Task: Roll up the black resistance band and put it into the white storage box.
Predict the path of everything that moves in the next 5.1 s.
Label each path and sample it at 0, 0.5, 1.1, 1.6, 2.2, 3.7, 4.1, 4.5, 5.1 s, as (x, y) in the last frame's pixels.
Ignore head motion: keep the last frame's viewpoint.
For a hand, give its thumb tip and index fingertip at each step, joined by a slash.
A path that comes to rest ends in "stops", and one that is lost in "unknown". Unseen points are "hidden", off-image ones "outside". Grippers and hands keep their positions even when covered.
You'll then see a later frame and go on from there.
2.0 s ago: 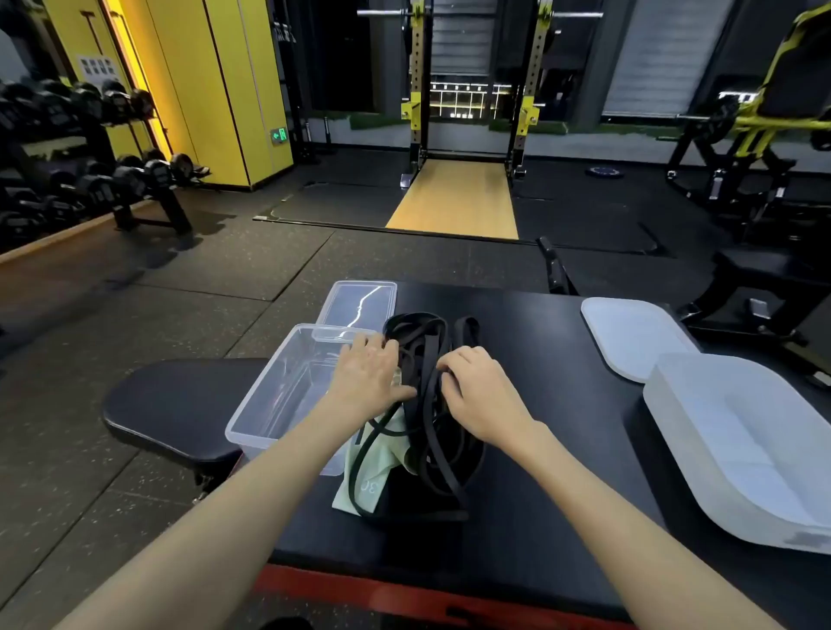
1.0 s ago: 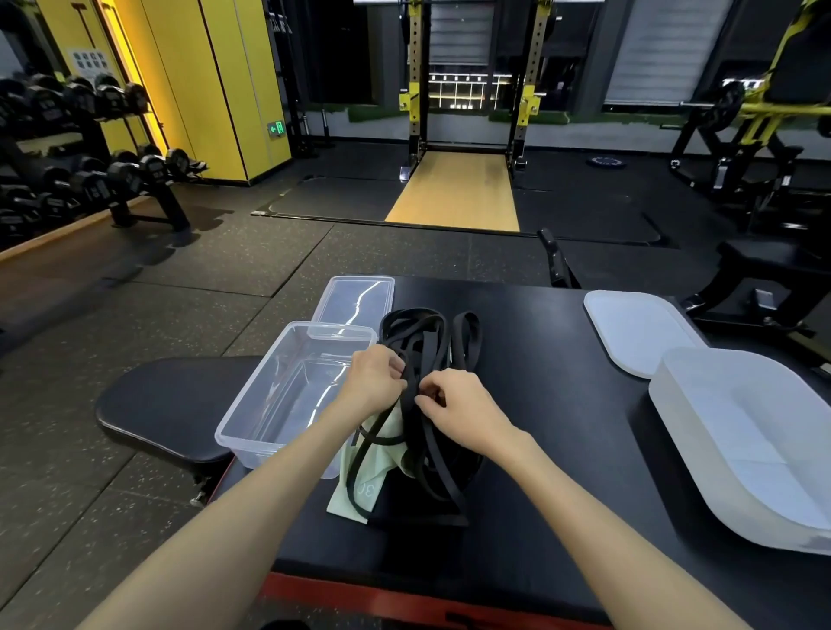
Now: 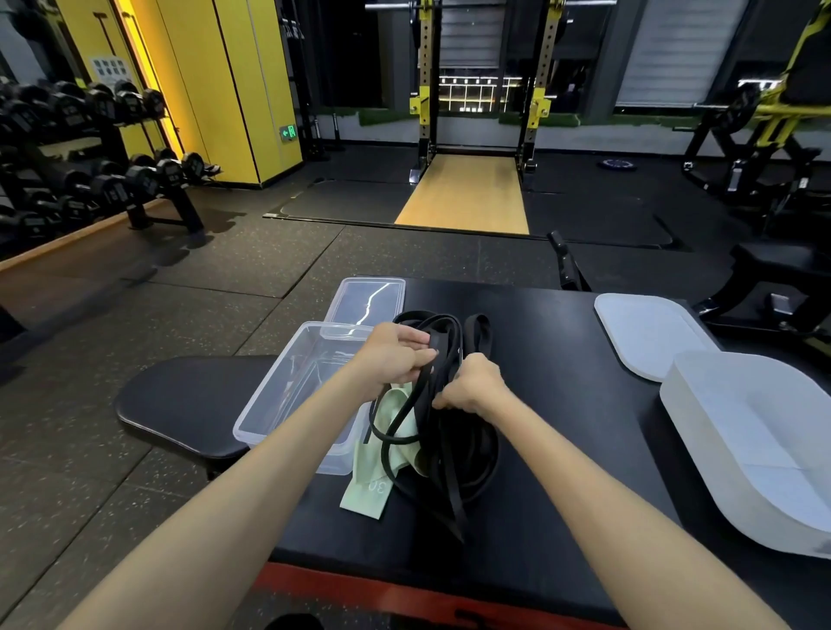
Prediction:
thin black resistance band: (428, 413) (441, 396) (455, 375) (459, 393) (449, 371) (483, 357) (494, 375) (488, 398) (470, 409)
left hand: (435, 352)/(431, 341) (447, 335)/(446, 328) (460, 297)/(469, 327) (474, 339)/(481, 345) (455, 296)/(461, 302) (468, 367)/(456, 336) (470, 310)/(472, 316) (524, 358)/(521, 352) (494, 341)/(495, 347)
right hand: (431, 405)/(451, 389) (450, 360)/(437, 354) (459, 303)/(452, 306) (476, 302)/(464, 309) (442, 391)/(427, 385) (535, 269)/(518, 273) (531, 271)/(520, 270) (500, 274)/(485, 284) (521, 426)/(511, 416)

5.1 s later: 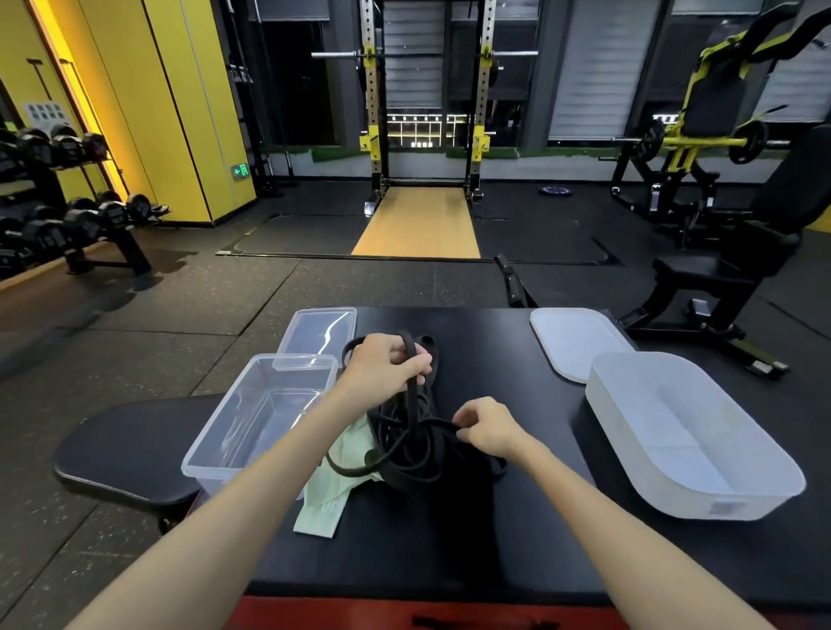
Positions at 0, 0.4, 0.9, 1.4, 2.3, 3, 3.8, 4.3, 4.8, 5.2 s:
thin black resistance band: (413, 422) (450, 425) (483, 419) (458, 357) (425, 351) (442, 349) (453, 357) (477, 311) (475, 332) (471, 349)
left hand: (426, 357)/(428, 362) (454, 416)/(424, 390) (458, 434)/(487, 387) (496, 356)/(473, 352) (458, 281)/(474, 297) (463, 269)/(488, 294) (473, 288)/(500, 310) (482, 296)/(497, 328) (480, 330)/(497, 356) (500, 297)/(520, 320)
right hand: (463, 434)/(455, 426) (475, 443)/(473, 420) (501, 421)/(502, 421) (477, 312)/(481, 329) (489, 212)/(478, 221) (485, 233)/(464, 262) (483, 261)/(464, 275) (507, 214)/(488, 218) (500, 226)/(484, 253) (486, 252)/(471, 275)

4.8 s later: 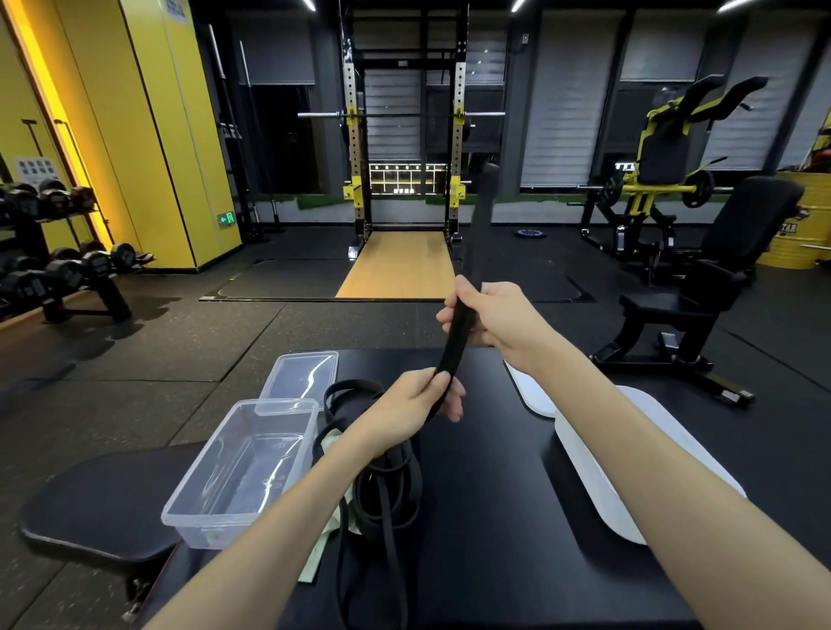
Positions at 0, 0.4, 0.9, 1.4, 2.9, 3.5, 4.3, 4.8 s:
thin black resistance band: (441, 374) (438, 389) (448, 389) (446, 393) (446, 396) (479, 398) (464, 388) (455, 398)
left hand: (447, 372)/(463, 395) (461, 342)/(480, 362) (459, 332)/(480, 354) (451, 349)/(469, 370) (471, 403)/(476, 410) (466, 399)/(481, 424) (462, 404)/(470, 422) (462, 401)/(478, 416)
right hand: (459, 281)/(446, 304) (448, 303)/(436, 323) (445, 312)/(438, 317) (440, 312)/(426, 332) (448, 372)/(443, 402) (478, 361)/(473, 360) (470, 373)/(467, 381) (457, 379)/(447, 387)

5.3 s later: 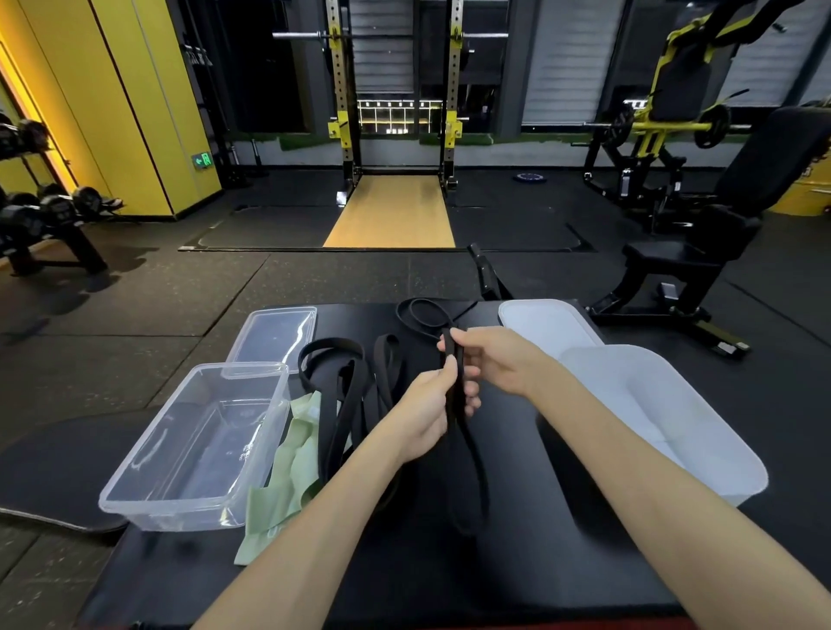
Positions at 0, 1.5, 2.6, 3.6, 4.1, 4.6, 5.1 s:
thin black resistance band: (454, 377) (461, 424) (468, 437) (470, 433) (473, 429) (478, 428) (460, 431)
left hand: (455, 354)/(480, 374) (446, 418)/(471, 432) (475, 424)/(495, 424) (443, 390)/(478, 403) (477, 397)/(489, 404) (438, 376)/(464, 402) (464, 397)/(479, 398)
right hand: (449, 335)/(437, 349) (488, 494)/(485, 506) (481, 499)/(454, 503) (461, 433)/(465, 424) (466, 374)/(474, 392) (466, 411)/(460, 409) (484, 389)/(469, 392)

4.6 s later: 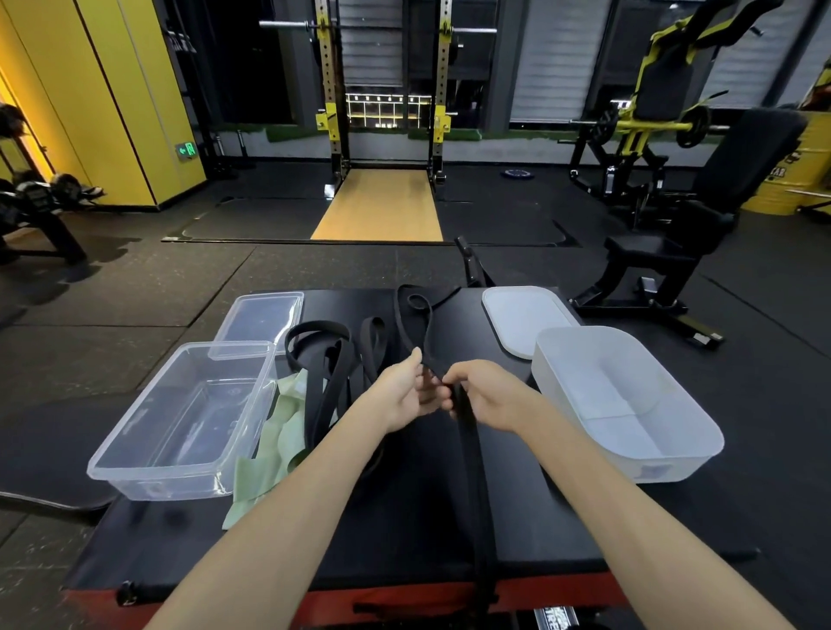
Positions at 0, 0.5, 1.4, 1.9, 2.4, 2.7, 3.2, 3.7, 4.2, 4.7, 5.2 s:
thin black resistance band: (458, 400) (441, 404) (451, 414) (448, 401) (467, 393) (457, 400) (461, 396) (470, 384) (469, 361) (463, 361) (472, 363)
left hand: (421, 352)/(446, 376) (446, 372)/(459, 372) (441, 358)/(463, 368) (454, 366)/(469, 371) (432, 356)/(445, 366) (456, 349)/(457, 357) (472, 352)/(480, 350) (438, 277)/(450, 294) (450, 244)/(469, 255) (455, 233)/(461, 243) (471, 299)/(486, 315)
right hand: (447, 384)/(441, 382) (465, 365)/(450, 368) (445, 389)/(440, 417) (450, 341)/(453, 344) (450, 354)/(447, 352) (444, 368)/(440, 375) (465, 318)/(452, 331) (448, 297)/(436, 298) (458, 275)/(440, 282) (452, 281)/(437, 285) (468, 261)/(452, 266)

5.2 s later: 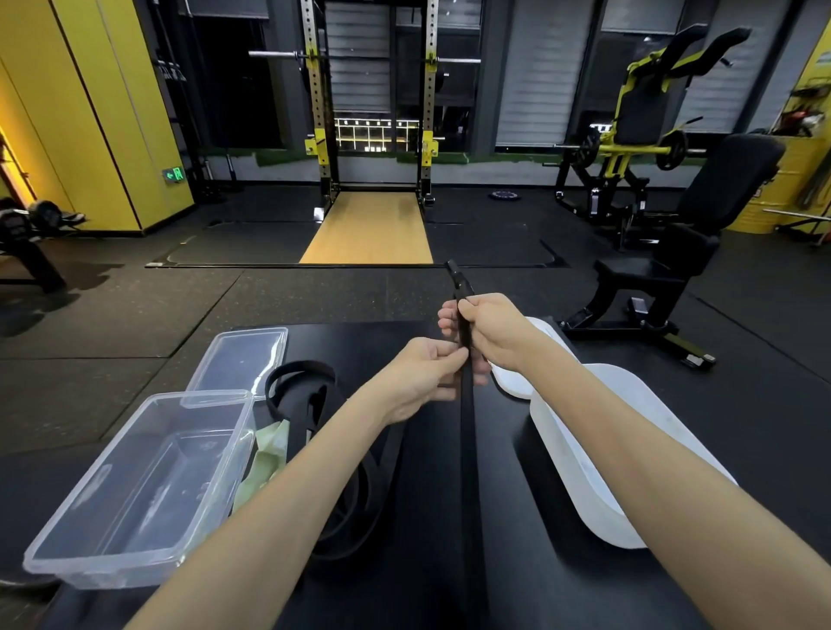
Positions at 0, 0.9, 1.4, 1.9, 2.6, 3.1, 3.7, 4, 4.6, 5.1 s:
thin black resistance band: (467, 416) (460, 423) (459, 427) (455, 425) (456, 412) (445, 364) (448, 408) (459, 415) (454, 422) (459, 431)
left hand: (464, 346)/(481, 362) (457, 341)/(468, 352) (455, 334)/(467, 340) (449, 341)/(461, 352) (457, 349)/(468, 364) (443, 336)/(458, 346) (449, 360)/(461, 368) (461, 374)/(474, 385) (450, 363)/(467, 375) (455, 365)/(466, 377)
right hand: (461, 303)/(444, 308) (439, 323)/(437, 338) (438, 318)/(434, 332) (435, 329)/(433, 329) (439, 314)/(433, 317) (434, 207)/(430, 202) (436, 322)/(431, 331) (433, 340)/(425, 349) (441, 342)/(430, 349) (436, 339)/(434, 359)

